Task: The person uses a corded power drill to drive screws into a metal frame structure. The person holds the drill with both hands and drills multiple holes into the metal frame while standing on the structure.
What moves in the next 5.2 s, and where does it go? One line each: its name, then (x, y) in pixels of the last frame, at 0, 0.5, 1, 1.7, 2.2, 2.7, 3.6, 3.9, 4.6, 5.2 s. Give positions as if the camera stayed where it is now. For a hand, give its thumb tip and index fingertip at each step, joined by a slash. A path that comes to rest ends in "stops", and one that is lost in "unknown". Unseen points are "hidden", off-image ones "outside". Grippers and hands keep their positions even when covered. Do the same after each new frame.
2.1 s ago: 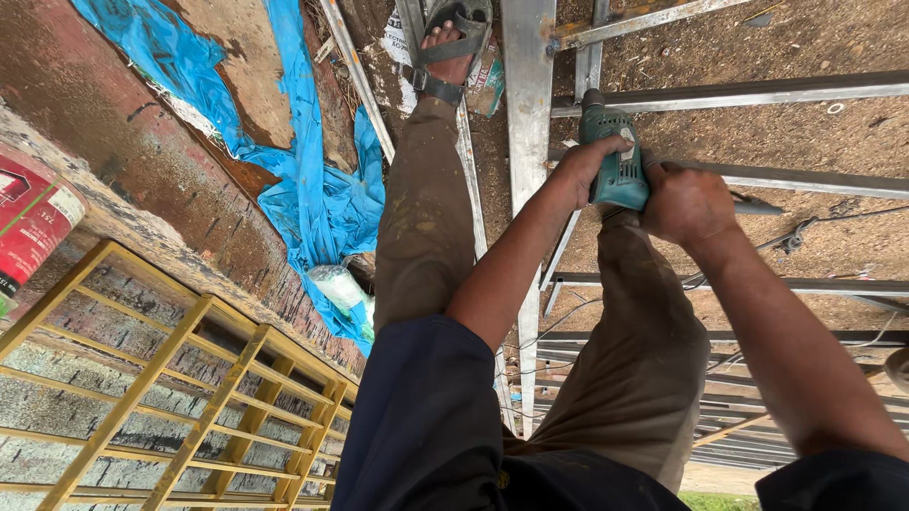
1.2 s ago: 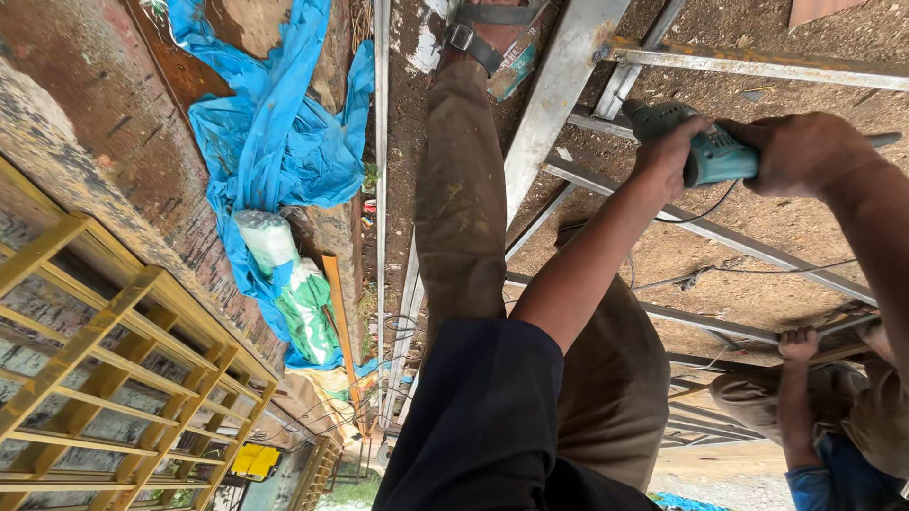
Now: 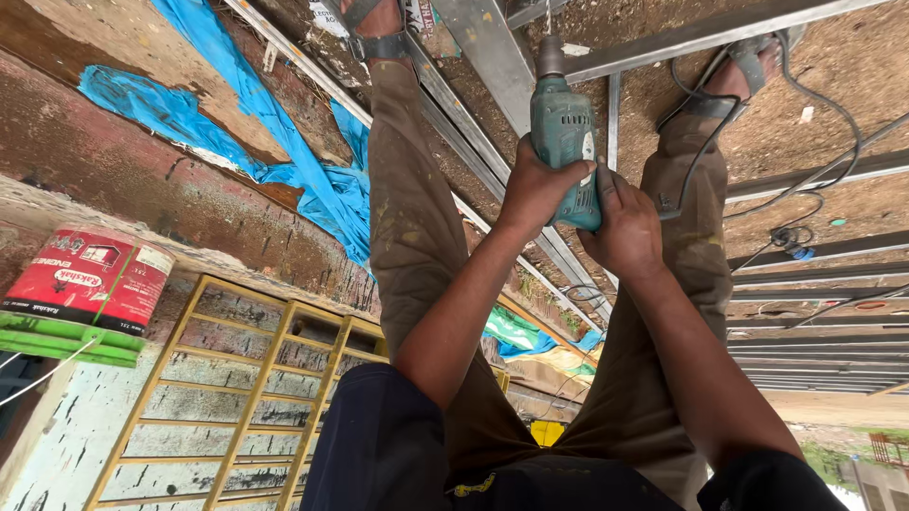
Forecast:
teal corded power drill: (565, 139) (569, 135) (588, 140) (593, 143) (593, 142) (584, 134) (567, 113) (563, 112) (561, 108) (551, 110)
left hand: (586, 167)/(553, 142) (588, 169)/(550, 122) (593, 197)/(566, 111) (599, 200)/(577, 110) (600, 200)/(575, 108) (594, 190)/(565, 110) (585, 134)/(552, 110) (583, 132)/(551, 112) (591, 130)/(536, 103) (578, 122)/(537, 107)
right hand: (582, 230)/(604, 166) (578, 224)/(606, 150) (585, 212)/(617, 153) (590, 211)/(621, 154) (589, 207)/(620, 151) (585, 214)/(613, 151) (575, 210)/(596, 130) (573, 208)/(594, 127) (573, 200)/(592, 124) (574, 192)/(584, 125)

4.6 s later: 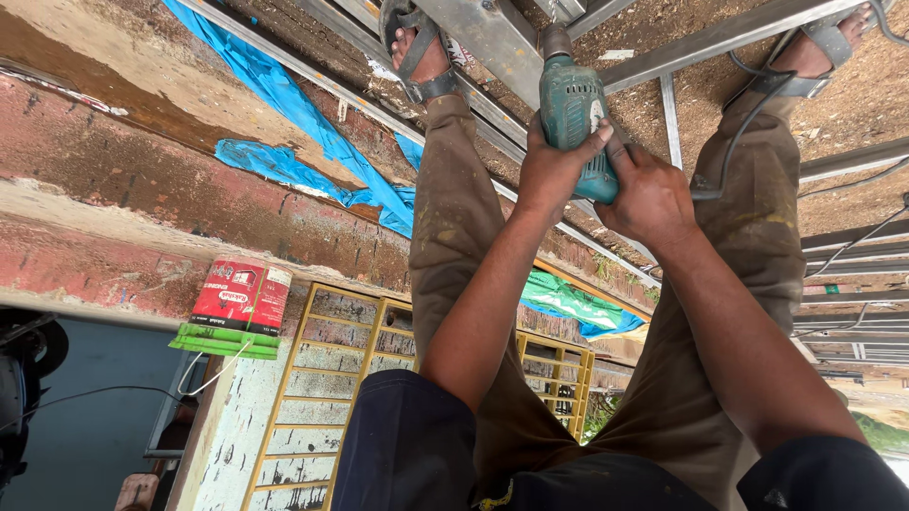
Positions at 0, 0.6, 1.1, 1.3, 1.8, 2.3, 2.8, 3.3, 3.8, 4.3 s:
teal corded power drill: (575, 114) (567, 115) (566, 112) (571, 109) (581, 107) (581, 106) (581, 113) (589, 110) (597, 102) (590, 105)
left hand: (606, 134)/(554, 109) (593, 126)/(558, 111) (593, 123)/(558, 111) (599, 122)/(560, 110) (606, 121)/(570, 104) (606, 125)/(565, 102) (604, 135)/(569, 105) (613, 129)/(577, 107) (629, 119)/(578, 108) (615, 131)/(575, 109)
right hand: (599, 202)/(608, 125) (601, 193)/(603, 126) (603, 193)/(603, 125) (608, 190)/(607, 125) (611, 193)/(611, 114) (608, 192)/(612, 118) (598, 194)/(613, 129) (612, 198)/(621, 126) (616, 197)/(638, 119) (596, 201)/(627, 127)

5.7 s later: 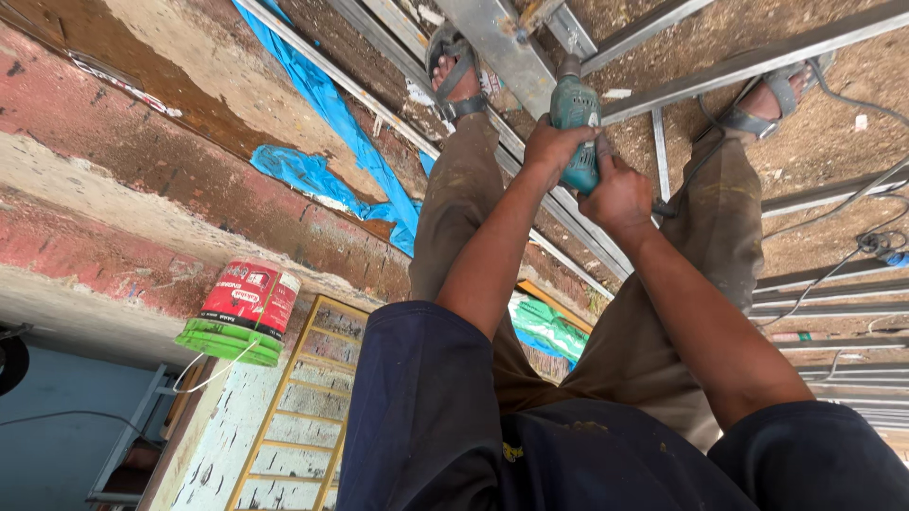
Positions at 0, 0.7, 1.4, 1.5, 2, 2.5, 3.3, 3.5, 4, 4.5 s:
teal corded power drill: (575, 116) (568, 117) (580, 118) (576, 118) (580, 109) (617, 99) (584, 112) (587, 109) (634, 85) (643, 70)
left hand: (596, 128)/(570, 118) (578, 120)/(573, 126) (600, 125)/(580, 118) (593, 128)/(579, 120) (592, 95)/(594, 107) (644, 90)/(630, 104) (596, 115)/(596, 117) (600, 101)/(602, 110) (659, 59)/(664, 72) (659, 29)/(657, 51)
right hand: (583, 193)/(605, 129) (586, 188)/(592, 120) (600, 189)/(609, 128) (595, 189)/(602, 129) (608, 167)/(605, 100) (651, 173)/(651, 106) (598, 178)/(607, 120) (611, 172)/(613, 107) (674, 144)/(655, 67) (691, 129)/(663, 44)

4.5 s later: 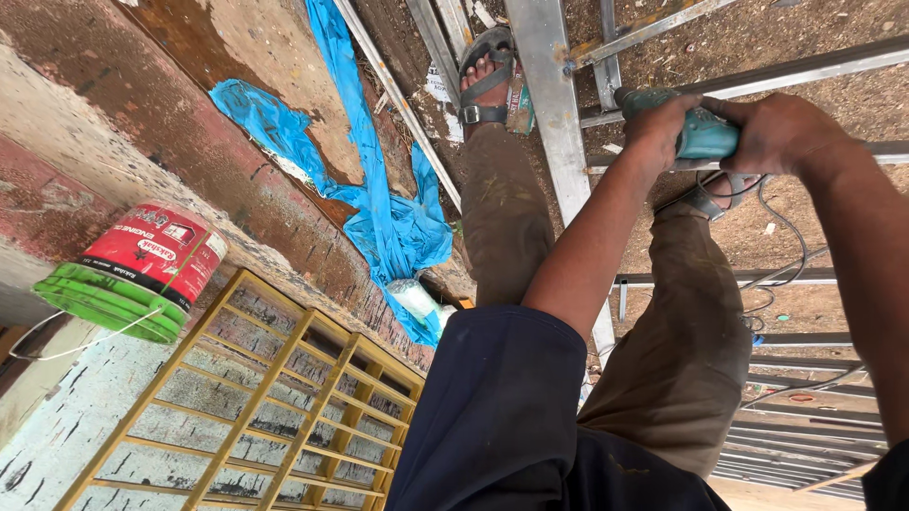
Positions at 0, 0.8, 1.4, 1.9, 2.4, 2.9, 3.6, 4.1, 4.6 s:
teal corded power drill: (677, 121) (622, 163) (616, 175) (647, 185) (626, 180) (626, 175) stops
left hand: (701, 88)/(685, 108) (641, 161)/(635, 151) (641, 190)/(591, 159) (669, 208)/(621, 173) (643, 192)/(601, 157) (643, 187)/(607, 156) stops
right hand: (718, 187)/(709, 101) (642, 213)/(644, 165) (617, 238)/(643, 187) (631, 251)/(669, 204) (625, 239)/(657, 187) (628, 238)/(657, 183) (631, 237)/(660, 180) (635, 238)/(661, 177) (628, 233)/(656, 175)

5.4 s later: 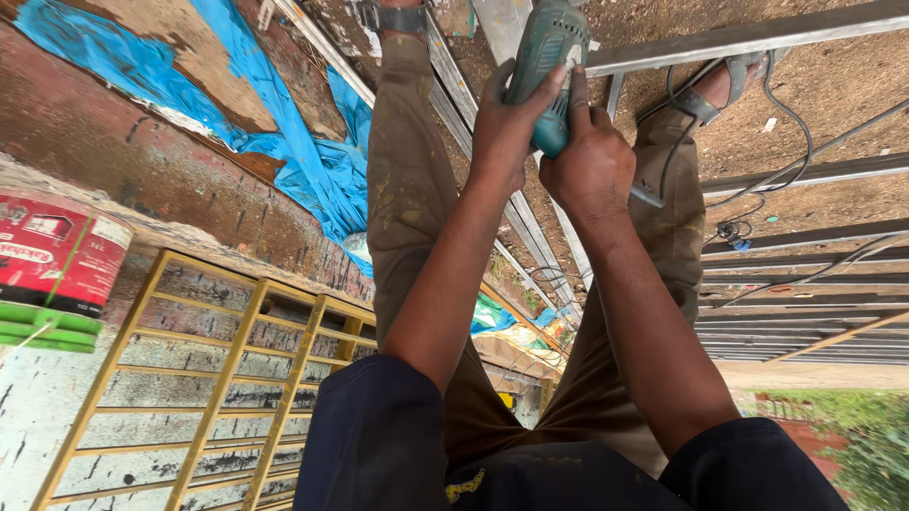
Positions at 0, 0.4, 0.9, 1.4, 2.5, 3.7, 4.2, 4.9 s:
teal corded power drill: (551, 65) (559, 48) (549, 32) (551, 1) (555, 29) outside outside (560, 39)
left hand: (555, 71)/(516, 58) (550, 46)/(526, 36) (529, 32)/(515, 28) outside (580, 41)/(556, 28) outside outside (575, 51)/(552, 35)
right hand: (557, 152)/(586, 63) (552, 141)/(589, 47) (546, 133)/(579, 33) (543, 92)/outside (572, 116)/(600, 66) (628, 23)/(645, 10) (637, 54)/(645, 29) (582, 127)/(600, 45)

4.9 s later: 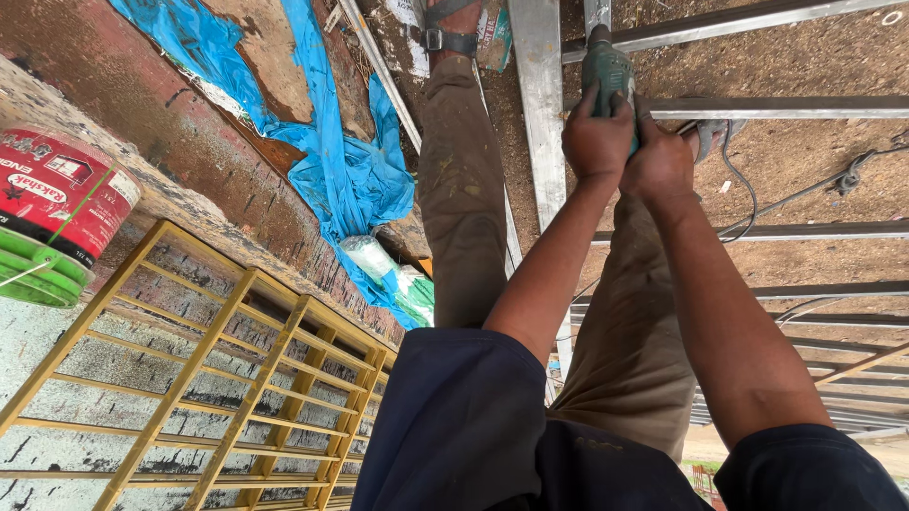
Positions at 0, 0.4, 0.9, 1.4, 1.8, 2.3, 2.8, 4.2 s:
teal corded power drill: (606, 81) (596, 87) (636, 102) (619, 94) (620, 91) (621, 87) (631, 84) (605, 95)
left hand: (618, 92)/(598, 78) (610, 103)/(587, 82) (664, 137)/(634, 101) (650, 134)/(621, 99) (650, 129)/(620, 95) (652, 123)/(619, 88) (685, 110)/(606, 77) (646, 131)/(606, 105)
right hand: (615, 154)/(639, 89) (587, 158)/(631, 97) (621, 171)/(664, 131) (610, 160)/(648, 118) (607, 154)/(648, 112) (605, 156)/(645, 112) (617, 137)/(632, 126) (605, 151)/(630, 124)

